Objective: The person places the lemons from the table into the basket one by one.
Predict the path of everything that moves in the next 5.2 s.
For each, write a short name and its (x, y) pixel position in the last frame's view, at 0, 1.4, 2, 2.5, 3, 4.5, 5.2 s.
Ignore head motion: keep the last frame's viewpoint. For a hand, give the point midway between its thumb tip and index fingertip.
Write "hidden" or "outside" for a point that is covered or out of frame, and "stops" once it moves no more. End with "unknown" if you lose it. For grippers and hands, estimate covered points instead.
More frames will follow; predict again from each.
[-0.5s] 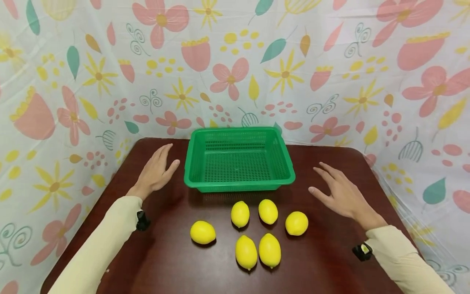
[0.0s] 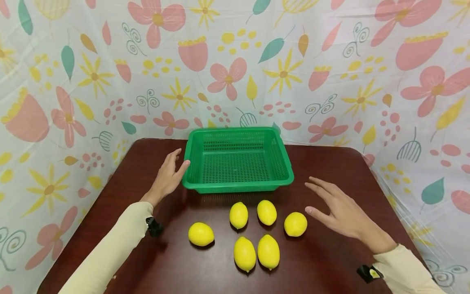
yellow lemon: (295, 224) (295, 224) (295, 224) (302, 216) (313, 191) (259, 140) (251, 146)
left hand: (192, 155) (197, 167) unknown
right hand: (313, 197) (299, 225) (297, 224) (304, 218) (314, 193) (262, 143) (255, 148)

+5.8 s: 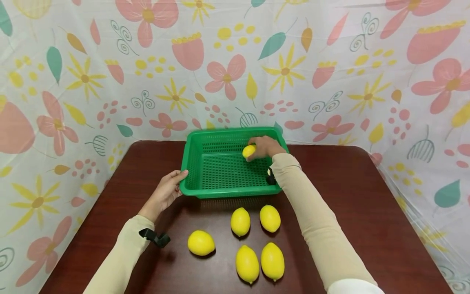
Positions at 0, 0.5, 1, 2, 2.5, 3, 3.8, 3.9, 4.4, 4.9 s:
yellow lemon: (270, 218) (270, 218) (270, 218) (270, 218) (270, 218) (269, 216) (270, 215) (271, 215) (274, 206) (271, 179)
right hand: (255, 152) (255, 149) (265, 148) (279, 210) (274, 214) (272, 212) (271, 212) (271, 213) (274, 205) (270, 178)

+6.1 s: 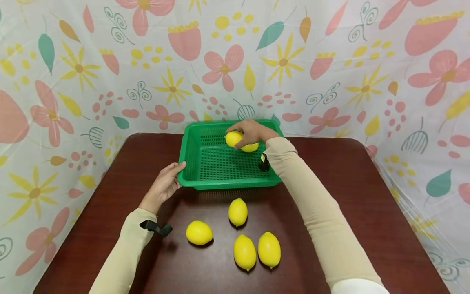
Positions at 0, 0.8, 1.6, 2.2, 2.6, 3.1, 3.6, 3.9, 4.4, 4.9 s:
right hand: (239, 140) (231, 146) (230, 137) (249, 153) (268, 196) (276, 239) (274, 242) (272, 244) (271, 246) (276, 242)

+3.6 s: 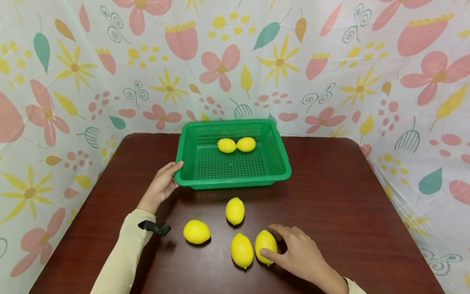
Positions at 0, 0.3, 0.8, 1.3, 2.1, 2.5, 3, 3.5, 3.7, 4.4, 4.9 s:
yellow lemon: (266, 247) (266, 247) (266, 248) (270, 244) (272, 194) (268, 165) (262, 148) (252, 145) (250, 145) (253, 152) (254, 155)
right hand: (271, 240) (269, 242) (268, 244) (273, 240) (276, 190) (272, 161) (265, 145) (255, 144) (254, 144) (257, 154) (255, 151)

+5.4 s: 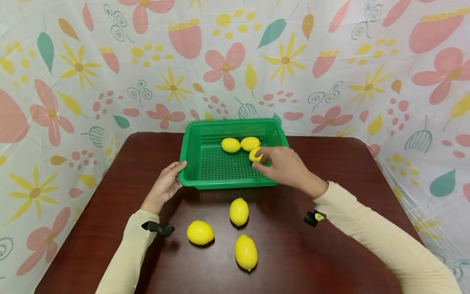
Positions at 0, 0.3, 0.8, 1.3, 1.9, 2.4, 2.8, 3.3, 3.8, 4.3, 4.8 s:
yellow lemon: (246, 252) (246, 252) (246, 252) (246, 252) (248, 249) (253, 234) (256, 218) (257, 195) (253, 170) (244, 152) (238, 150)
right hand: (262, 163) (259, 200) (249, 244) (247, 250) (248, 247) (254, 232) (257, 214) (258, 192) (256, 169) (249, 153) (244, 152)

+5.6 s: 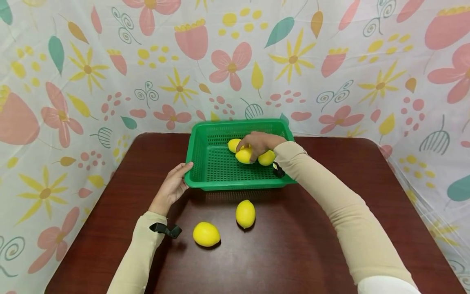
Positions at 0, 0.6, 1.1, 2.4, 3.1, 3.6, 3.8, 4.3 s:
right hand: (251, 156) (250, 148) (253, 175) (249, 213) stops

